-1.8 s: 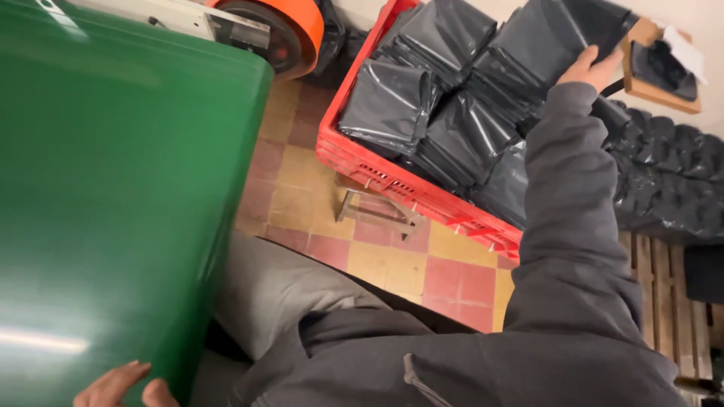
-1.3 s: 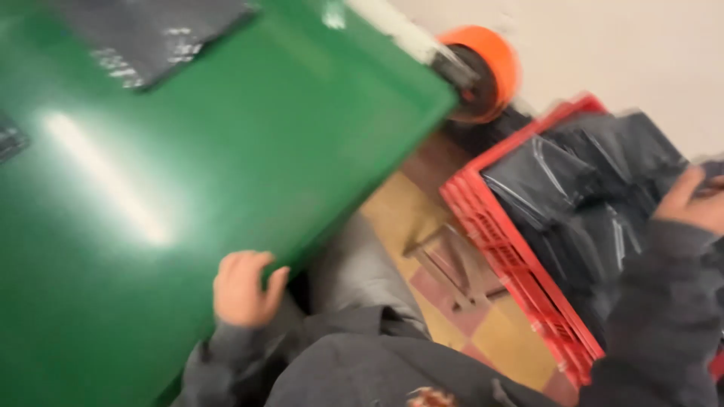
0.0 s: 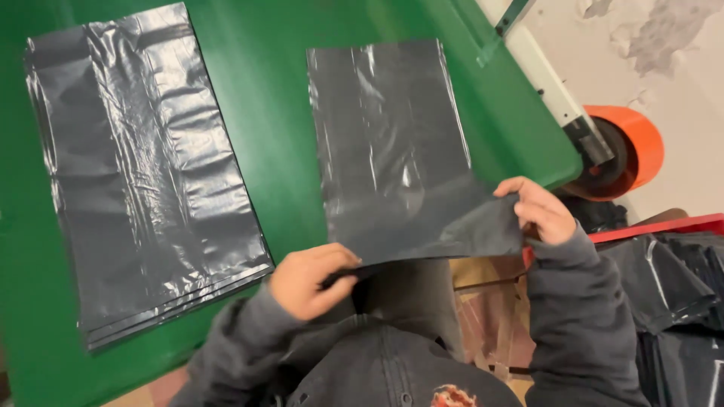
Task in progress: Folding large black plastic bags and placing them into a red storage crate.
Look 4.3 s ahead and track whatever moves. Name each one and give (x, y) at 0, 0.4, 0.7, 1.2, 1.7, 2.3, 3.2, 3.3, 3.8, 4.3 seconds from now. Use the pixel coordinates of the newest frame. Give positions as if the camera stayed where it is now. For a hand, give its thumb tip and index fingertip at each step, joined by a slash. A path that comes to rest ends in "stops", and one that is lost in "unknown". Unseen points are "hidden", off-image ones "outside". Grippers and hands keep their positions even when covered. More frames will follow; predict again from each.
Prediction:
black plastic bag: (402, 164) (386, 146) (383, 137) (376, 133) (380, 164) (384, 170) (379, 176) (381, 178) (394, 185) (386, 186)
left hand: (349, 274)/(351, 261) (312, 97)/(309, 106) (322, 103)/(307, 102) (315, 108)/(352, 120) (310, 151)/(290, 135) (356, 210)/(330, 161) (344, 171)/(338, 177) (348, 171)/(335, 177) (356, 176)/(347, 184) (293, 271)/(248, 238)
right hand: (515, 205)/(510, 201) (448, 103)/(449, 113) (426, 87)/(445, 67) (413, 91)/(419, 78) (429, 181)/(433, 162) (421, 161)/(447, 123) (405, 179)/(399, 182) (405, 180)/(402, 183) (362, 187)/(361, 178) (358, 191)/(346, 163)

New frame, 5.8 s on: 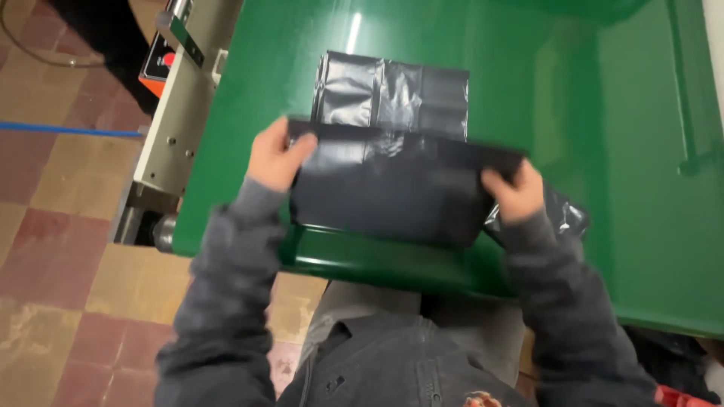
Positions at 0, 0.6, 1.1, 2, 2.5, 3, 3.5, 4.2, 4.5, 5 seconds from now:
black plastic bag: (552, 217) (552, 217) (552, 217) (552, 217) (552, 217) (510, 214) (513, 275) (563, 303) (577, 242) (444, 166)
black plastic bag: (390, 164) (390, 132) (390, 151) (397, 191) (398, 190) (440, 186) (434, 218) (459, 189) (439, 177) (423, 190)
left hand: (312, 141)/(313, 134) (334, 117)/(318, 114) (299, 97)/(348, 115) (378, 212)/(381, 209) (383, 171)/(358, 166) (415, 178)/(409, 165) (389, 222)/(383, 212) (424, 181)/(412, 172) (422, 162)/(407, 152) (402, 179)/(390, 166)
right hand: (487, 173)/(490, 158) (436, 93)/(452, 64) (443, 118)/(441, 109) (388, 243)/(370, 227) (413, 205)/(412, 203) (516, 231)/(545, 218) (526, 269)/(547, 265) (587, 321)/(610, 312) (600, 262)/(632, 263) (458, 170)/(481, 154)

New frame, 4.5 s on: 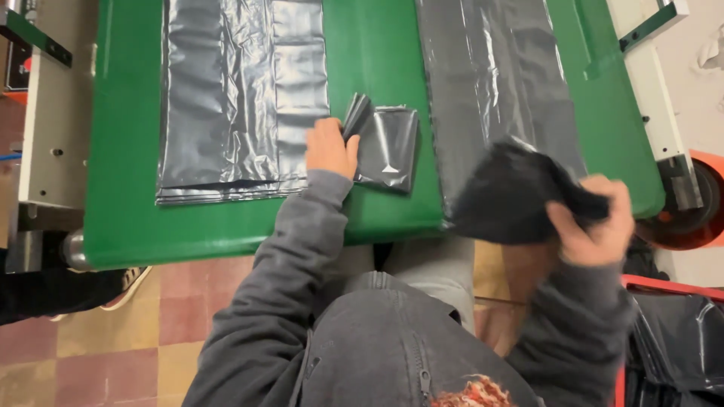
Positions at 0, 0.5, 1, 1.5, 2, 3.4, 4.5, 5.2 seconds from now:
black plastic bag: (520, 198) (364, 145) (367, 143) (523, 241) outside hidden hidden hidden
black plastic bag: (382, 145) (369, 163) (370, 155) (406, 206) outside hidden hidden hidden
black plastic bag: (498, 90) (498, 90) (498, 90) (498, 90) (498, 90) (516, 144) (497, 174) (451, 138)
left hand: (358, 135)/(340, 127) (342, 156)/(327, 145) (360, 158)/(339, 121) (383, 193)/(381, 174) outside (464, 277)/(478, 237) (438, 281)/(442, 265) (396, 116)/(379, 107)
right hand: (551, 206)/(581, 202) (399, 135)/(418, 113) (367, 166)/(365, 131) (419, 202)/(480, 156) outside outside (628, 250)/(622, 227) (529, 90)/(530, 101)

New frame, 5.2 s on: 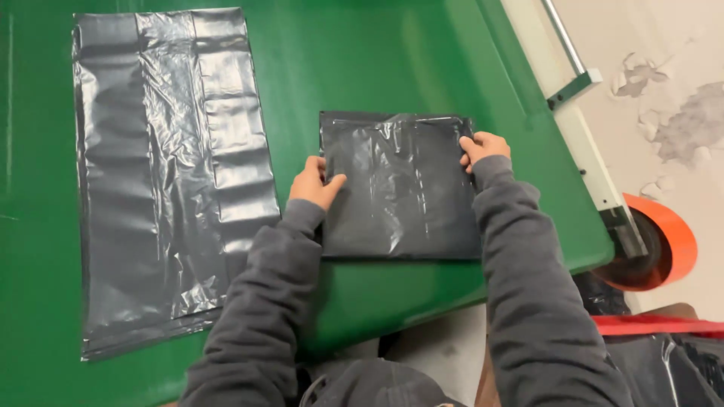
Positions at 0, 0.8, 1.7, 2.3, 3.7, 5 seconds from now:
black plastic bag: (398, 187) (393, 174) (403, 246) (427, 237) (437, 253) (424, 339)
black plastic bag: (172, 175) (172, 175) (172, 175) (172, 175) (286, 223) (265, 317)
left hand: (341, 175)/(323, 166) (380, 178)/(369, 156) (351, 283)/(347, 274) (402, 222)/(382, 217) (209, 398)/(204, 382) (161, 336)/(155, 337)
right hand: (462, 139)/(465, 147) (430, 130)/(432, 117) (392, 294)/(385, 264) (450, 245)/(439, 236) (387, 297)/(381, 289) (430, 327)/(442, 305)

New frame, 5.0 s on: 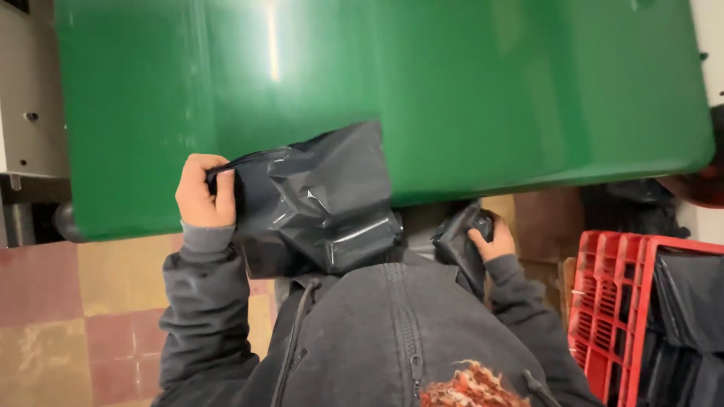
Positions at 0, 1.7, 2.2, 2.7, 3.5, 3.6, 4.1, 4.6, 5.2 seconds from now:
black plastic bag: (464, 240) hidden (534, 88) stops
black plastic bag: (311, 203) outside outside (340, 95) (350, 73) (346, 63) (345, 98) (360, 113) (392, 99)
right hand: (472, 228)/(489, 210) outside outside (459, 162)/(455, 153) (377, 0)/outside (376, 3)/outside (417, 110)/(407, 101) (356, 185)/(335, 155) (425, 115)/(408, 103)

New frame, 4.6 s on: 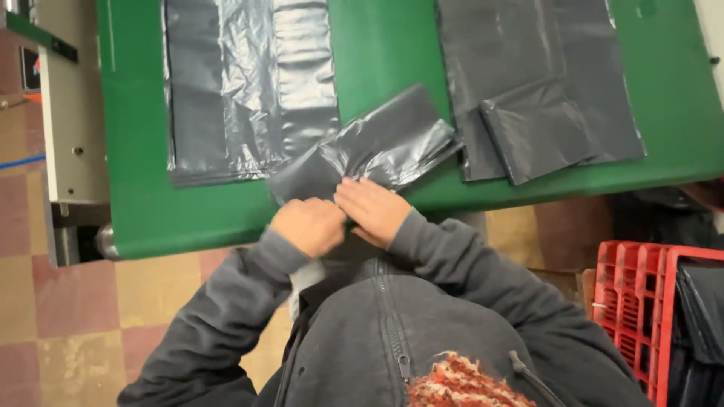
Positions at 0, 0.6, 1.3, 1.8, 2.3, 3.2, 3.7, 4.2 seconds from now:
black plastic bag: (368, 153) (399, 136) (536, 112) (555, 125) stops
black plastic bag: (251, 88) (251, 88) (251, 88) (251, 88) (228, 104) (320, 93) (309, 90) (317, 93)
left hand: (335, 222)/(332, 215) (378, 121)/(351, 115) (384, 135)/(362, 95) (323, 187)/(290, 147) (293, 187)/(284, 177) (225, 35)/(210, 24) (205, 55)/(265, 65) (151, 92)/(220, 80)
right hand: (365, 222)/(344, 195) (432, 149)/(416, 137) (570, 95)/(579, 100) (353, 130)/(343, 107) (321, 165)/(307, 157) (362, 15)/outside (350, 22)/(352, 9) (376, 20)/(379, 9)

